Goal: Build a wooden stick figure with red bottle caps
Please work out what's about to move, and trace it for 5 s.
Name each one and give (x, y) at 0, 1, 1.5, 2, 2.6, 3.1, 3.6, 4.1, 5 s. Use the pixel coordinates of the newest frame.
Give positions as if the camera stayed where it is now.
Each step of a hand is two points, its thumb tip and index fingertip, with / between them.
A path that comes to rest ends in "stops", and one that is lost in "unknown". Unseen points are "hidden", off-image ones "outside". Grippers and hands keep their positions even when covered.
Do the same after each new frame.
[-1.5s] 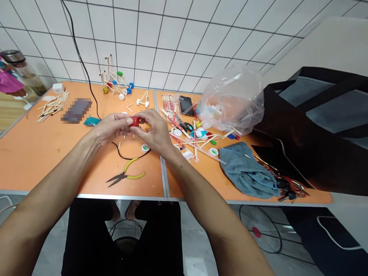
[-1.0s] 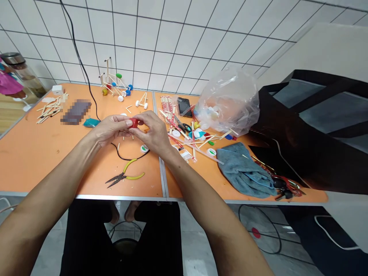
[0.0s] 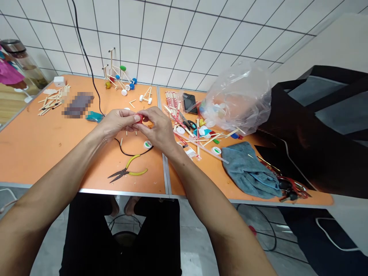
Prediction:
red bottle cap: (141, 117) (133, 111) (127, 104) (126, 104) (135, 109) (141, 119) (137, 114) (137, 115) (123, 101)
red bottle cap: (140, 121) (132, 115) (127, 109) (126, 109) (134, 113) (140, 123) (136, 118) (136, 119) (123, 104)
black-handled scissors: (188, 123) hidden hidden (185, 121) (174, 102) (155, 108) (153, 105) (154, 107) (150, 115)
left hand: (146, 117)/(140, 119) (138, 112)/(134, 113) (130, 104)/(127, 105) (130, 103)/(126, 105) (137, 108)/(135, 109) (146, 120)/(141, 118) (138, 113)/(136, 114) (139, 114)/(137, 115) (126, 92)/(129, 93)
right hand: (132, 122)/(133, 117) (164, 103)/(163, 98) (188, 120)/(185, 118) (188, 119)/(184, 116) (175, 98)/(172, 98) (152, 102)/(151, 104) (147, 107)/(153, 97) (155, 112)/(146, 100) (140, 113)/(135, 110)

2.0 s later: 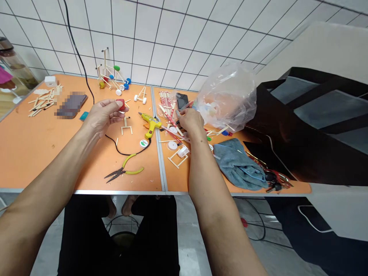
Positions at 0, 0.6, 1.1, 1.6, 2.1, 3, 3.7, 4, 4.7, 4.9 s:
red bottle cap: (121, 103) (130, 108) (136, 118) (132, 114) (132, 114) (118, 100) stops
red bottle cap: (121, 108) (129, 113) (135, 122) (132, 118) (132, 118) (118, 103) stops
black-handled scissors: (179, 120) (168, 101) (150, 107) (147, 104) (149, 107) (145, 114) (143, 116) (143, 116) (148, 111) (148, 112)
left hand: (125, 102)/(121, 105) (132, 107)/(130, 109) (141, 119)/(137, 117) (134, 112)/(131, 114) (135, 113)/(132, 115) (121, 91)/(124, 92) (122, 97)/(124, 97) (121, 98)/(124, 98) (121, 101)/(122, 96) (121, 99)/(120, 97)
right hand: (181, 118)/(178, 115) (169, 98)/(166, 98) (147, 101)/(146, 103) (142, 106)/(147, 97) (149, 111)/(141, 99) (135, 113)/(130, 110) (134, 115)/(129, 111) (134, 115)/(129, 112) (139, 110)/(134, 105) (139, 110)/(134, 105)

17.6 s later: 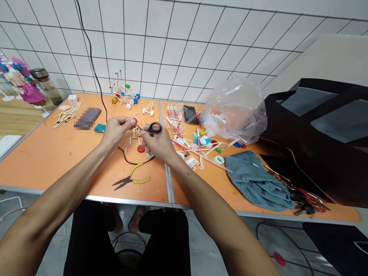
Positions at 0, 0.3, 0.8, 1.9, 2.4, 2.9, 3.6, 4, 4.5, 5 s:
right hand: (139, 132)/(141, 135) (140, 129)/(140, 134) (138, 129)/(140, 135) (138, 131)/(140, 135) (138, 134)/(141, 136) (139, 134)/(141, 136) (138, 131)/(141, 134) (140, 134)/(141, 136) (141, 125)/(141, 127) (138, 128)/(140, 132)

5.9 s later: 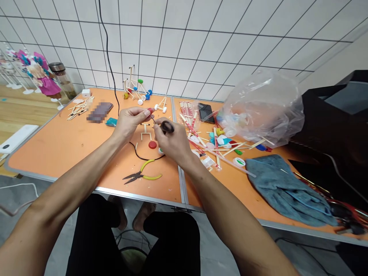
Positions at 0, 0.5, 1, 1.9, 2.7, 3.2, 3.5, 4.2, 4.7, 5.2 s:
red bottle cap: (150, 112) (149, 111) (148, 115) (149, 111) (146, 118) (148, 111) (148, 116) (150, 111) (149, 111) (149, 114)
black-handled scissors: (162, 126) (165, 125) (158, 125) (164, 126) (148, 133) (163, 126) (156, 126) (162, 123) (164, 127) (160, 125)
left hand: (154, 110)/(150, 114) (153, 109)/(148, 113) (153, 111)/(144, 115) (154, 108)/(147, 111) (152, 112)/(144, 117) (152, 109)/(143, 111) (153, 110)/(142, 115) (153, 109)/(145, 113) (152, 105)/(141, 111) (154, 110)/(143, 116)
right hand: (151, 125)/(155, 129) (151, 122)/(152, 125) (152, 125)/(150, 131) (152, 118)/(152, 123) (153, 133)/(148, 132) (151, 118)/(153, 123) (151, 128)/(148, 130) (152, 121)/(151, 126) (151, 118)/(152, 124) (151, 124)/(150, 129)

